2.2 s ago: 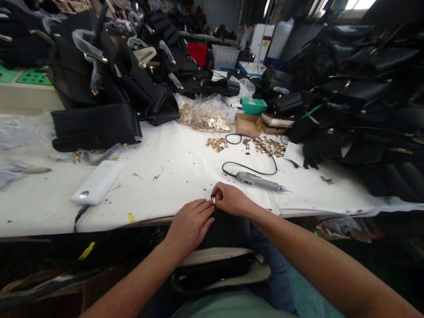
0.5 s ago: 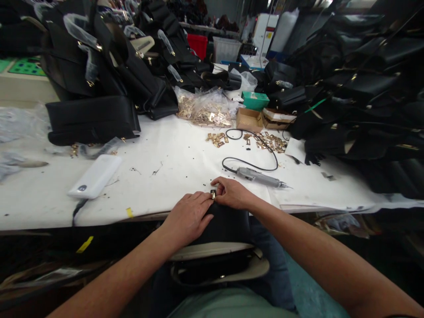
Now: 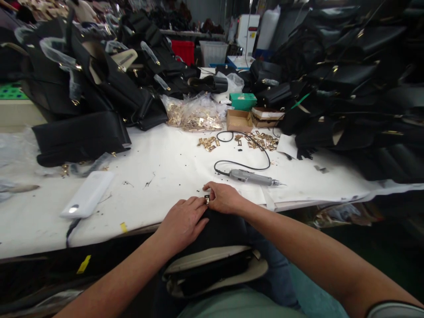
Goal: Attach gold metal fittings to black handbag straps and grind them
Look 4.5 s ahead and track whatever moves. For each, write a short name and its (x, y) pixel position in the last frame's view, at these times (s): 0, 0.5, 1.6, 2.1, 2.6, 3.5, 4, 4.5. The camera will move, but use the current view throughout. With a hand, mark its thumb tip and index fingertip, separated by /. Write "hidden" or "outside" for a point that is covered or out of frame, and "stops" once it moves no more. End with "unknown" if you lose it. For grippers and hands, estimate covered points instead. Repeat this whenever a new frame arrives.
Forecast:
black handbag with beige lining: (217, 247) (219, 233) hidden (218, 216) (215, 248) stops
gold metal fitting: hidden hidden hidden (235, 133) (210, 204) stops
right hand: (211, 204)/(204, 192) (208, 202)/(204, 188) (239, 144)/(238, 141) (236, 140)/(237, 141) (211, 204)/(208, 206) (207, 200)/(206, 196) stops

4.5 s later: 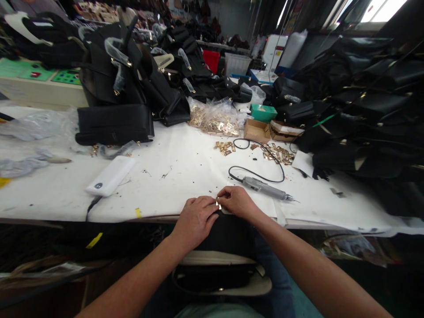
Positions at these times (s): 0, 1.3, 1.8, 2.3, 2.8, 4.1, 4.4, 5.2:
black handbag with beige lining: (223, 249) (225, 239) (223, 244) (224, 251) stops
gray corded rotary tool: (266, 188) (264, 187) (268, 172) (247, 175) (243, 177) (244, 177) (244, 176) (237, 167)
left hand: (215, 215)/(221, 209) (215, 214)/(223, 205) (218, 214)/(223, 207) (225, 219)/(225, 208) (224, 218)/(224, 208) (221, 216)/(224, 208) stops
right hand: (218, 201)/(218, 200) (254, 188)/(254, 181) (269, 173)/(265, 173) (241, 165)/(243, 170) (237, 168)/(238, 174) (237, 168)/(237, 173) (236, 169)/(237, 172) (222, 165)/(225, 168)

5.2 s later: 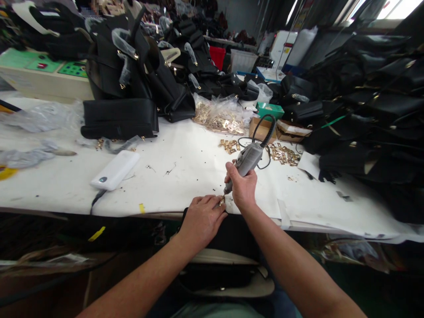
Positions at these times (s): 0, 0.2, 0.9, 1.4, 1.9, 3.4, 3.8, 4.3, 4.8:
gray corded rotary tool: (243, 166) (241, 166) (237, 167) (233, 169) (253, 167) (251, 179) (251, 178) (250, 178) (257, 176)
right hand: (228, 163)/(231, 167) (224, 165)/(227, 170) (220, 168)/(223, 174) (217, 174)/(221, 181) (233, 167)/(234, 177) (232, 178)/(233, 190) (232, 178)/(233, 191) (232, 178)/(233, 190) (238, 174)/(238, 186)

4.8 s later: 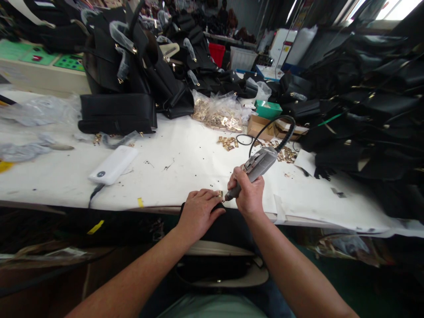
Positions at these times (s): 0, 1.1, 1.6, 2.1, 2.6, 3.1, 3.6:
black handbag with beige lining: (221, 243) (222, 244) (221, 242) (223, 241) (220, 248) (221, 239) (231, 226)
gray corded rotary tool: (253, 170) (244, 170) (252, 174) (237, 174) (238, 176) (250, 154) (238, 185)
left hand: (224, 210)/(225, 200) (223, 211)/(224, 195) (224, 210)/(225, 192) (223, 209)/(221, 198) (223, 211)/(217, 204) (220, 207)/(214, 206) (224, 211)/(217, 215)
right hand: (235, 169)/(235, 181) (225, 170)/(226, 179) (232, 175)/(232, 183) (219, 180)/(223, 187) (220, 177)/(223, 184) (231, 164)/(235, 166) (242, 205)/(235, 190)

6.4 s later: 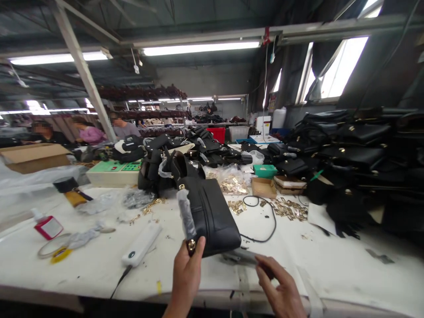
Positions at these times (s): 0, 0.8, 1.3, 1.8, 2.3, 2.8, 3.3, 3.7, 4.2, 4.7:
black handbag with plastic-wrapped handle: (209, 216) outside outside outside (245, 292) (239, 279) (239, 315) outside stops
gray corded rotary tool: (245, 258) (245, 258) (245, 258) (248, 255) (273, 251) stops
left hand: (203, 238)/(203, 242) outside outside (247, 291)/(238, 311) (235, 266)/(236, 273) (234, 261)/(239, 262) (234, 258)/(236, 264) (238, 263)/(239, 255) (236, 261)/(240, 257) (238, 257)/(240, 259)
right hand: (258, 270)/(254, 260) outside/(284, 311) outside (262, 264)/(255, 252) (260, 230)/(259, 225) (239, 209)/(239, 211) (237, 246)/(237, 251) (241, 254)/(239, 261) (239, 260)/(235, 259) (244, 259)/(236, 260)

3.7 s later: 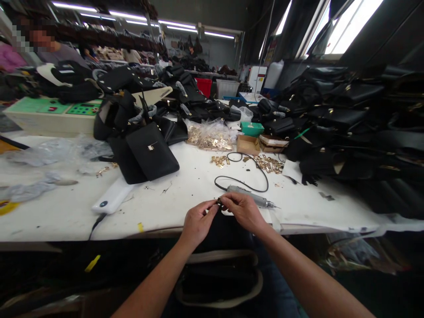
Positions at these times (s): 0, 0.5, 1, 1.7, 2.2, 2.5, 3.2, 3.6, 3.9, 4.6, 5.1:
black handbag with plastic-wrapped handle: (221, 254) (220, 254) (222, 253) (221, 254) (221, 258) (230, 295) (228, 269) (228, 267) (227, 266) (227, 262) (226, 262)
gold metal fitting: (219, 202) (218, 202) (220, 202) (218, 203) (221, 208) (228, 242) (224, 220) (223, 215) stops
left hand: (218, 206)/(219, 200) (216, 205)/(220, 201) (218, 201)/(220, 203) (217, 201)/(219, 204) (222, 213)/(224, 211) (231, 255)/(231, 265) (221, 229)/(221, 226) (223, 225)/(223, 225) (223, 226)/(224, 227) (222, 226)/(225, 222) (221, 227)/(225, 221)
right hand: (222, 199)/(219, 205) (220, 204)/(215, 203) (224, 202)/(217, 203) (222, 202)/(216, 204) (225, 203)/(222, 208) (231, 235)/(229, 239) (226, 214)/(225, 217) (227, 210)/(224, 212) (226, 211)/(225, 211) (228, 216)/(224, 210) (228, 216)/(225, 210)

